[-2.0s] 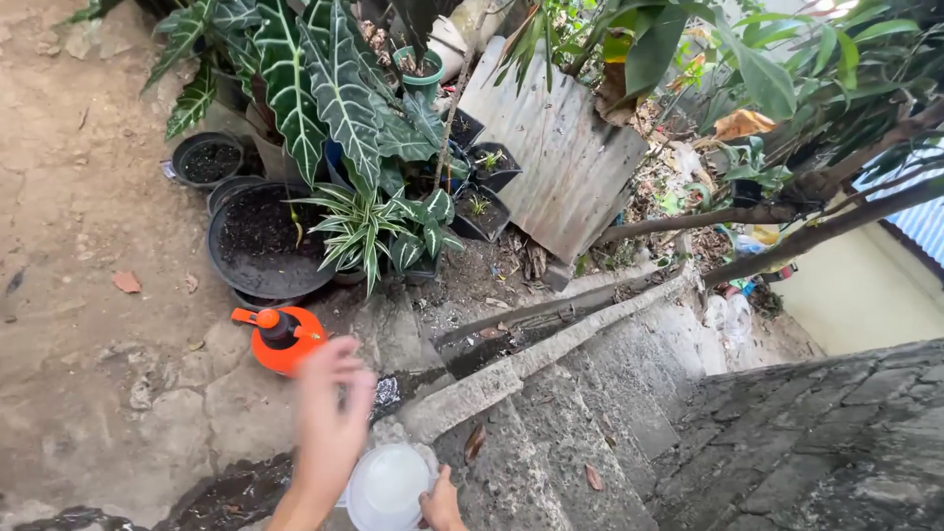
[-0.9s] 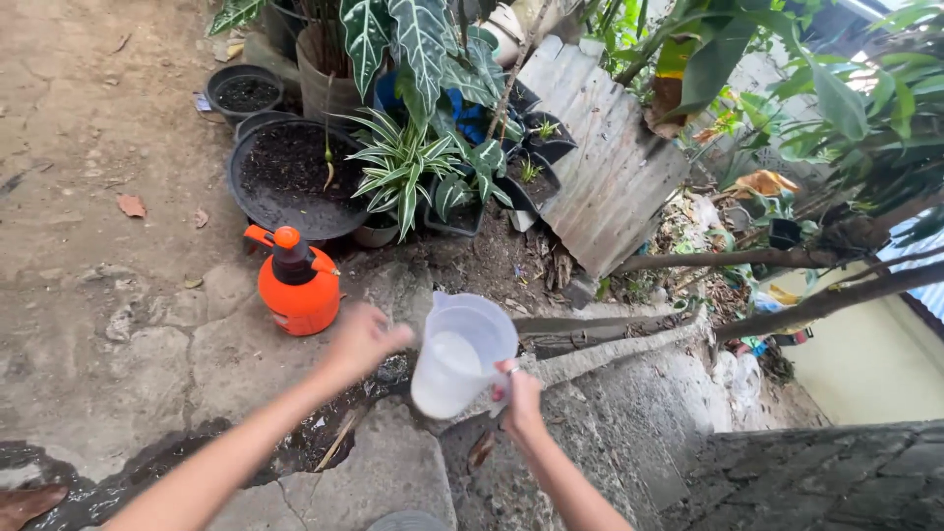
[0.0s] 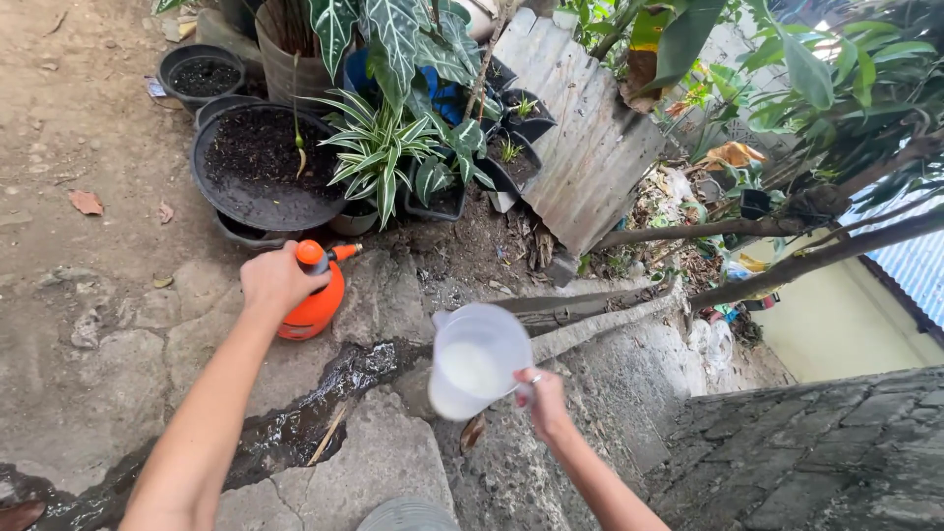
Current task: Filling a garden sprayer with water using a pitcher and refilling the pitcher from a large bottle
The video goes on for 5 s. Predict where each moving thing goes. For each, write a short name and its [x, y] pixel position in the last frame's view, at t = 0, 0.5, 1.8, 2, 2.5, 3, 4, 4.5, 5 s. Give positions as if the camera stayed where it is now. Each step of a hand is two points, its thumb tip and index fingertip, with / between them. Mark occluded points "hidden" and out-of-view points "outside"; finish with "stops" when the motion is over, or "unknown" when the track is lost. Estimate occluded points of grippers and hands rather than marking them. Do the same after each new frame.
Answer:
translucent plastic pitcher: [478, 360] [400, 437] [411, 453] stops
orange sprayer bottle: [308, 301] [393, 296] [493, 374] [493, 374] [342, 315] [274, 351] [302, 349] [286, 366] [279, 367]
black and orange sprayer pump head: [311, 261] [378, 250] [512, 330] [513, 331] [345, 279] [254, 304] [293, 320] [287, 323] [275, 338]
left hand: [328, 270]/[294, 263] [404, 263]/[370, 255] [526, 349]/[497, 328] [530, 349]/[500, 330] [361, 306]/[338, 264] [276, 312]/[239, 308] [286, 371]/[252, 288] [297, 344]/[305, 308] [298, 305]/[276, 295]
right hand: [515, 377]/[509, 376] [444, 448]/[449, 453] [484, 381]/[525, 331] [483, 381]/[525, 333] [350, 344]/[367, 279] [289, 373]/[296, 311] [315, 365]/[304, 307] [329, 351]/[307, 307] [299, 373]/[326, 300]

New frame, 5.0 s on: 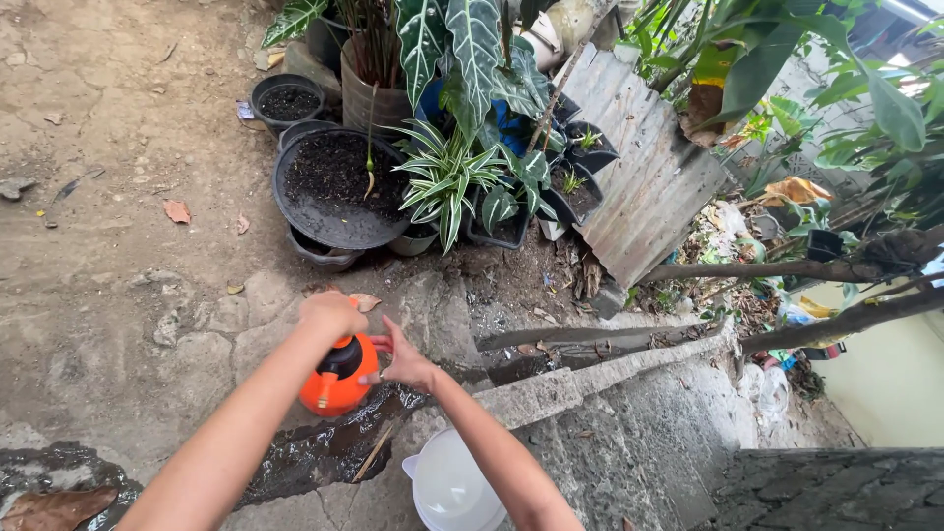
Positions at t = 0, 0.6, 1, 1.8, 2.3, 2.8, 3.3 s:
orange sprayer bottle: [338, 379] [331, 372] [324, 364] [323, 374] [310, 358] [301, 348] [310, 363]
black and orange sprayer pump head: [339, 351] [330, 339] [334, 342] [325, 359] [316, 336] [315, 328] [305, 313]
left hand: [363, 321]/[342, 310] [314, 346]/[290, 354] [363, 404]/[375, 382] [357, 301]/[351, 303] [282, 333]/[277, 352] [347, 372]/[358, 360] [337, 332]/[340, 305]
right hand: [359, 388]/[387, 318] [329, 389]/[348, 325] [350, 370]/[357, 324] [312, 403]/[342, 321] [301, 388]/[341, 315] [335, 369]/[344, 313] [319, 376]/[343, 312]

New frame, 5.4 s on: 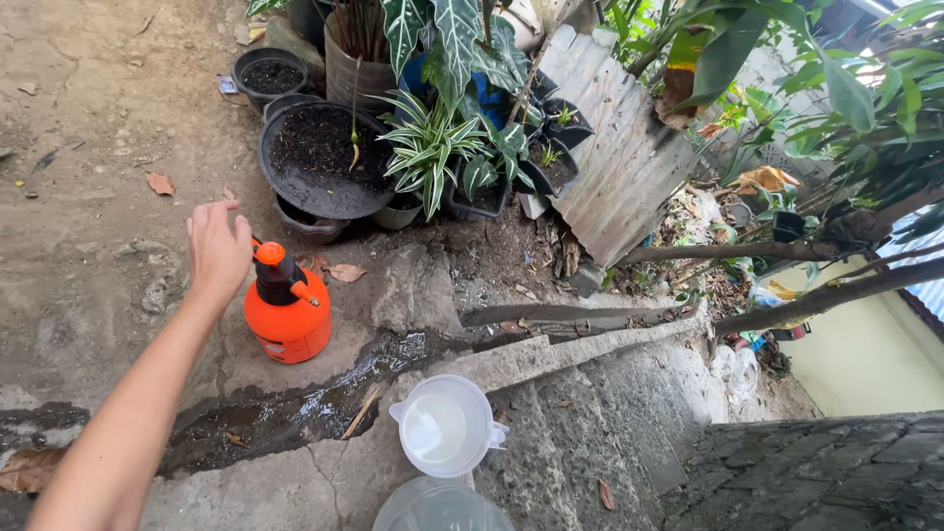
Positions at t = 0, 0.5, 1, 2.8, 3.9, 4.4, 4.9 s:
orange sprayer bottle: [289, 320] [289, 320] [289, 320] [289, 320] [290, 319] [289, 324] [276, 341]
black and orange sprayer pump head: [276, 271] [276, 271] [276, 271] hidden [257, 276] [226, 255] [248, 280]
left hand: [240, 218]/[237, 204] [292, 218]/[291, 199] [451, 295]/[467, 281] [579, 317]/[607, 289] [278, 309]/[270, 261] [265, 264]/[234, 262] [281, 302]/[273, 266]

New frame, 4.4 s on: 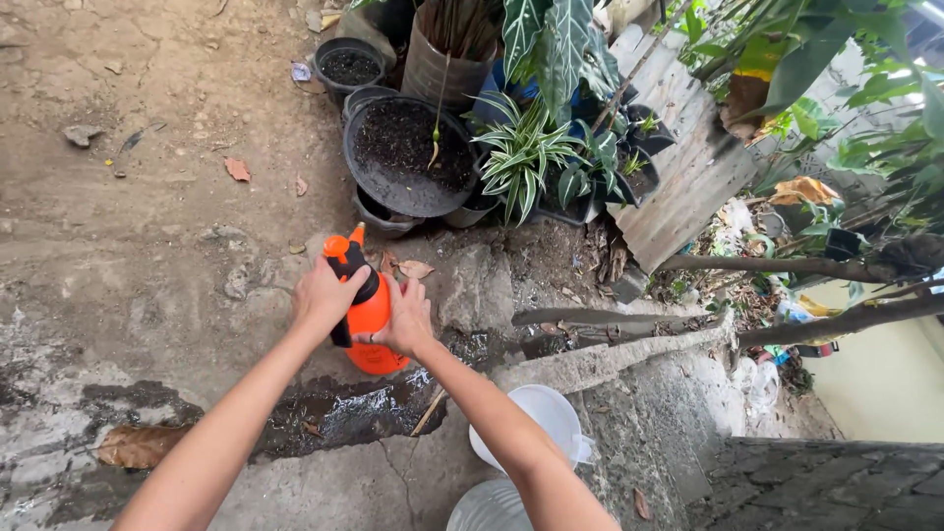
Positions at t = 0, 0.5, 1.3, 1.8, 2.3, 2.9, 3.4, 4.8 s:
translucent plastic pitcher: [527, 428] [527, 428] [527, 428] [527, 428] [526, 437] [532, 373] [503, 286] [497, 283]
orange sprayer bottle: [375, 329] [365, 347] [390, 319] [389, 309] stops
black and orange sprayer pump head: [348, 265] [385, 296] [429, 282] [406, 252] [418, 223] [404, 219] [342, 194] [347, 196]
left hand: [368, 270]/[332, 265] [391, 313]/[378, 274] [431, 309]/[421, 261] [410, 267]/[388, 227] [415, 232]/[380, 198] [401, 219]/[362, 203] [369, 200]/[322, 184] [387, 207]/[340, 171]
right hand: [355, 345]/[383, 273] [387, 364]/[394, 294] [395, 340]/[417, 277] [415, 332]/[426, 286] [568, 449]/[573, 439] [575, 379]/[574, 388] [518, 291]/[541, 293] [474, 255]/[512, 255]

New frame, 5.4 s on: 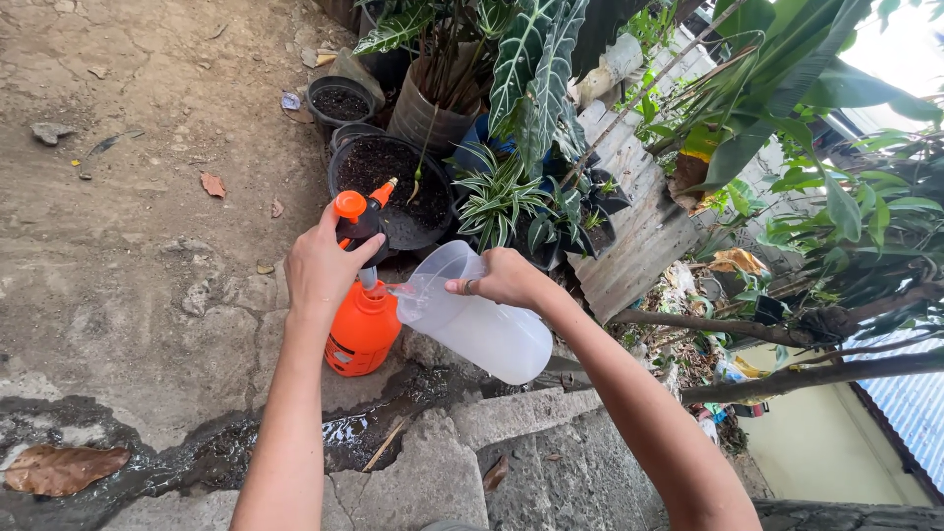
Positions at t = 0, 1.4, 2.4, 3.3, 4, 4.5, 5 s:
translucent plastic pitcher: [476, 316] [486, 309] [494, 306] [528, 335] [618, 346] [571, 336] [489, 327]
black and orange sprayer pump head: [357, 223] [357, 224] [363, 226] [372, 228] [373, 234] [365, 227] [358, 223]
right hand: [448, 284]/[485, 286] [445, 276]/[483, 276] [448, 268]/[488, 266] [563, 329]/[565, 332] [646, 350]/[645, 371] [585, 332]/[598, 341] [486, 296]/[503, 263]

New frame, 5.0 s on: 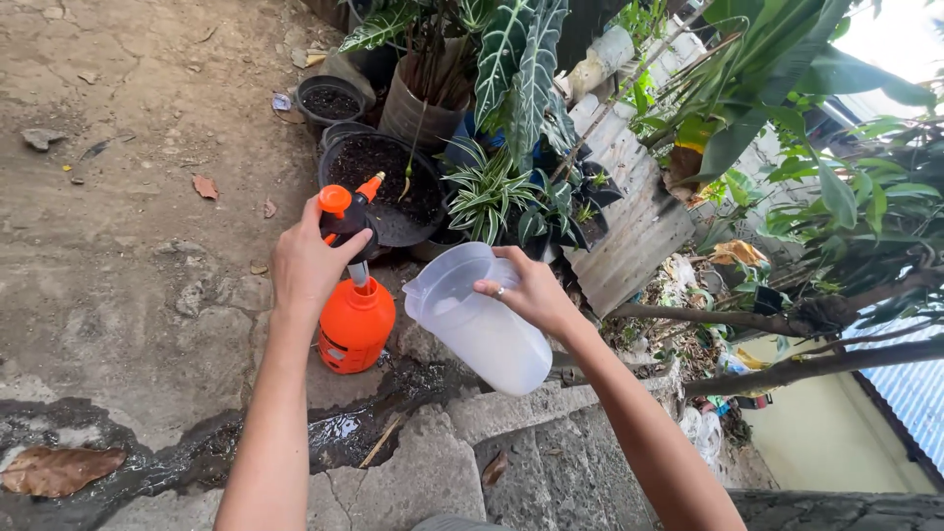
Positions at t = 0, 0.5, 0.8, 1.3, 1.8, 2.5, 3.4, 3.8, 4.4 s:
translucent plastic pitcher: [478, 319] [469, 295] [466, 289] [465, 287] [470, 285] [472, 281] [467, 276] [466, 272] [461, 270]
right hand: [474, 288]/[492, 255] [441, 264]/[458, 228] [428, 257]/[446, 221] [419, 254]/[439, 219] [421, 249]/[442, 215] [416, 244]/[441, 210] [407, 241]/[434, 203] [403, 240]/[429, 202] [395, 239]/[421, 200]

